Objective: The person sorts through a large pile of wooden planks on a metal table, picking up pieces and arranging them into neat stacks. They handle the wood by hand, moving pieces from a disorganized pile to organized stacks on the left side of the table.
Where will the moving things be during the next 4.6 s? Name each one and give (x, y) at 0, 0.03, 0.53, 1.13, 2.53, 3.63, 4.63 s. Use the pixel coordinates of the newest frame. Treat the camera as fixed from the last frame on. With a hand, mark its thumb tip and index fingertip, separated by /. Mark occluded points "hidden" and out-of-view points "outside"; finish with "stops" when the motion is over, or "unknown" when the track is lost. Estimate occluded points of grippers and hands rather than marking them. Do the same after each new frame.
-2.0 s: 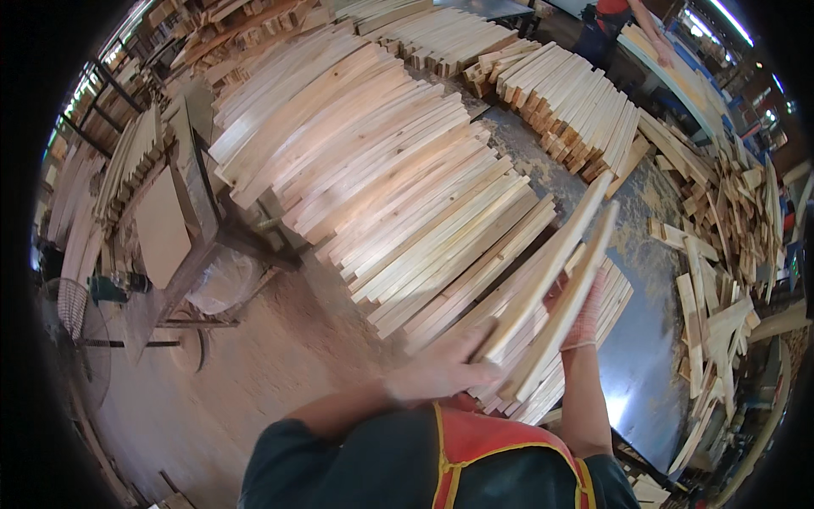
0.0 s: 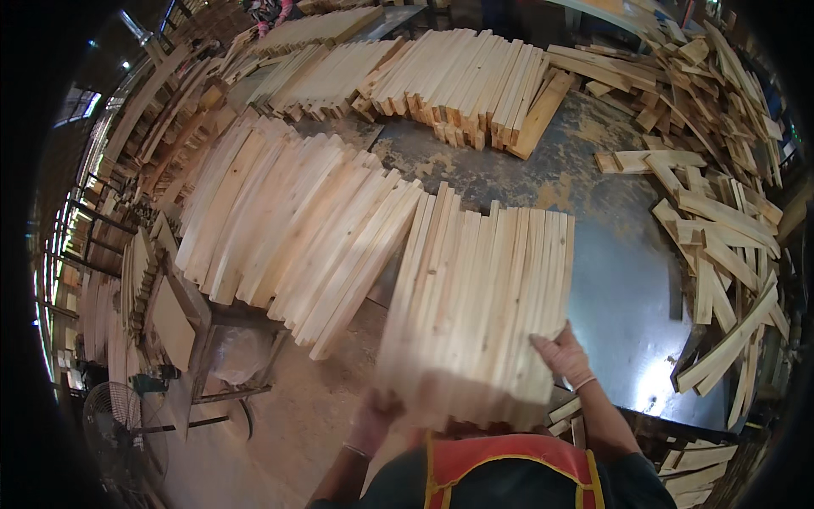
bundle of pale wooden planks: (477, 312) (488, 311) (499, 299) (471, 88) (456, 63) stops
tan wooden plank: hidden hidden (687, 261) (687, 261) (651, 270) (437, 258) hidden
pale wooden plank: hidden hidden hidden hidden (731, 343) (457, 260) hidden
wide wooden plank: hidden hidden hidden hidden (714, 289) (714, 289) (671, 316)
left hand: (364, 382)/(379, 375) (379, 389)/(391, 380) (441, 349)/(423, 307) (407, 79)/(406, 72) (587, 297)/(609, 259) (422, 333)/(416, 302) (580, 341)/(581, 310)
right hand: (532, 338)/(550, 317) (542, 334)/(559, 312) (561, 310)/(563, 304) (542, 87)/(542, 92) (720, 331)/(735, 348) (436, 303)/(454, 296) (663, 326)/(660, 314)

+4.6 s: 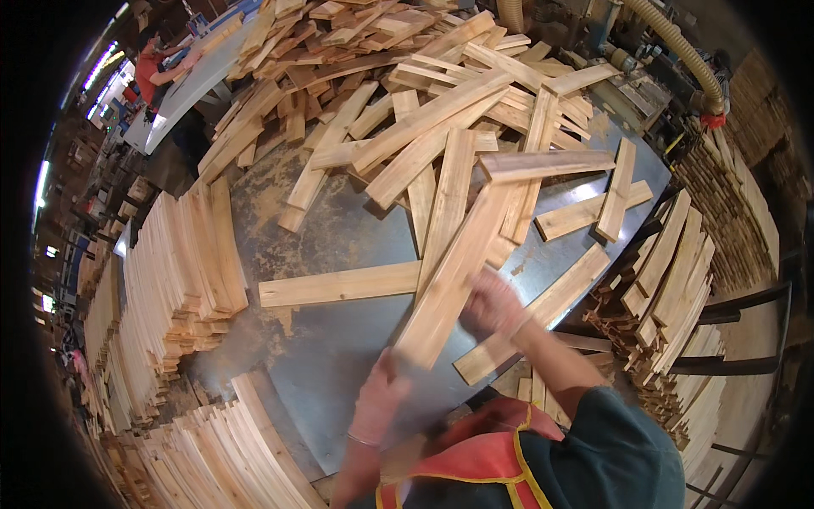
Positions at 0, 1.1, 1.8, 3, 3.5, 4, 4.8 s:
wide wooden plank: (452, 277) (280, 458) (285, 458) hidden hidden hidden hidden
pale wooden plank: (446, 210) (446, 210) (325, 364) (286, 446) (286, 454) hidden hidden
pale wooden plank: hidden hidden (360, 308) (297, 448) (299, 457) hidden hidden
curved wooden plank: (426, 153) (426, 153) (426, 153) (426, 153) (373, 219) (370, 279) (310, 440)
left hand: (408, 388)/(391, 356) (315, 477)/(285, 469) (365, 403)/(322, 386) (323, 471)/(294, 465) (393, 427)/(361, 408) (397, 412)/(365, 391) (345, 473)/(310, 470)
right hand: (467, 276)/(457, 265) (508, 331)/(500, 310) (379, 281)/(355, 262) (365, 362)/(348, 342) (365, 182)/(364, 149) (394, 311)/(377, 269) (309, 421)/(310, 399)

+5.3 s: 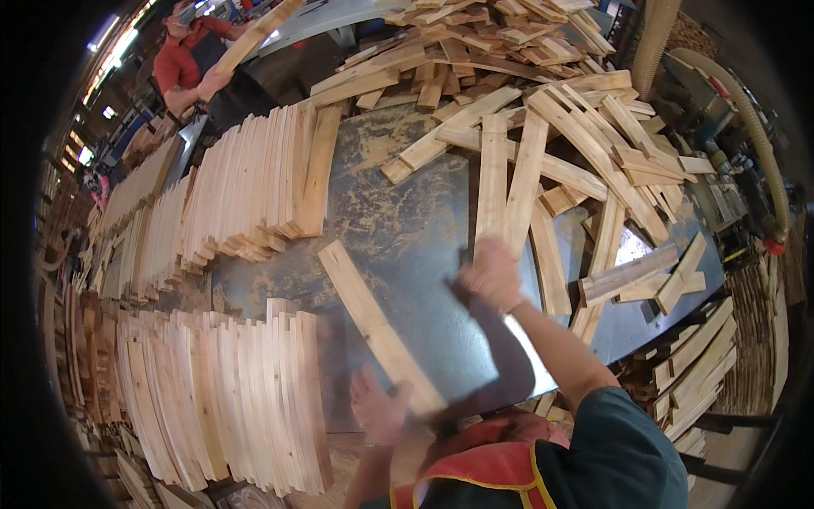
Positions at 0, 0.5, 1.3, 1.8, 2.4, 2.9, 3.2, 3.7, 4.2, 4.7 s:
long knotted wooden plank: (379, 328) (374, 313) (313, 386) hidden hidden hidden hidden hidden hidden hidden
pale wooden plank: (523, 188) (503, 226) (327, 381) hidden hidden hidden hidden hidden hidden hidden
tan wooden plank: (491, 185) (491, 185) (491, 185) (443, 242) (423, 305) (346, 401) (315, 411) hidden hidden hidden
yellowish wooden plank: hidden hidden (590, 216) (590, 216) (556, 237) (369, 387) (338, 394) hidden hidden hidden
tan wooden plank: (549, 258) (549, 258) (549, 258) (549, 258) (549, 258) (549, 258) (549, 258) (506, 281) (463, 302) (370, 393)
dark grey-brown plank: (630, 274) (630, 274) (630, 274) (630, 274) (630, 274) (630, 274) (630, 274) (630, 274) (628, 278) (407, 379)
left hand: (408, 391)/(364, 369) (410, 388)/(374, 364) (345, 437)/(316, 420) (404, 422)/(375, 394) (409, 397)/(394, 376) (401, 457)/(382, 434) (359, 450)/(326, 433) (443, 415)/(414, 380) (448, 388)/(427, 358) (399, 444)/(384, 423)
right hand: (464, 271)/(475, 257) (496, 235)/(496, 227) (345, 412)/(345, 387) (405, 316)/(393, 300) (560, 239)/(566, 225) (365, 409)/(375, 373) (357, 393)/(363, 361) (494, 339)/(510, 318) (617, 280)/(612, 278) (434, 434)/(435, 416)

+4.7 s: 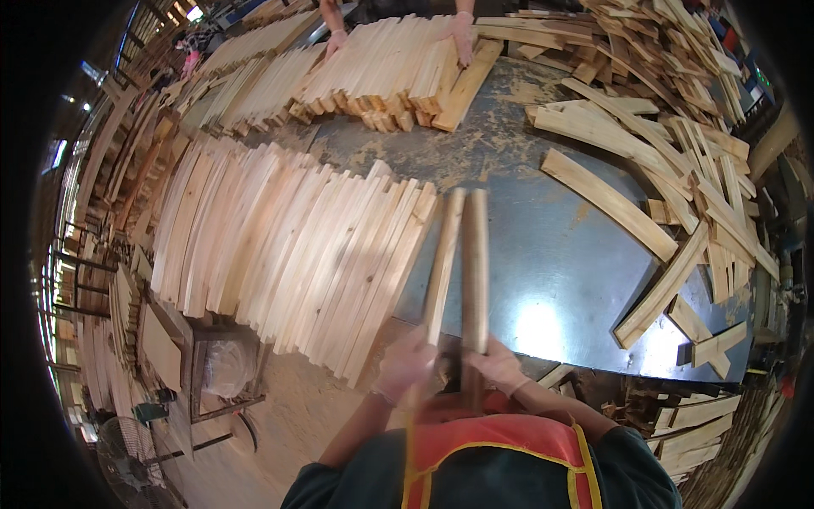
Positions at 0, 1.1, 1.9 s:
tan wooden plank: (440, 280) (410, 274) hidden
dark grey-brown plank: (476, 286) (421, 281) hidden
long tan wooden plank: (663, 286) (553, 296) (450, 284)
curved pale wooden plank: hidden (620, 194) (561, 263)
left hand: (434, 345)/(428, 321) (515, 356)/(514, 315) (450, 354)/(454, 333)
right hand: (468, 354)/(474, 340) (625, 232)/(645, 199) (559, 292)/(571, 255)

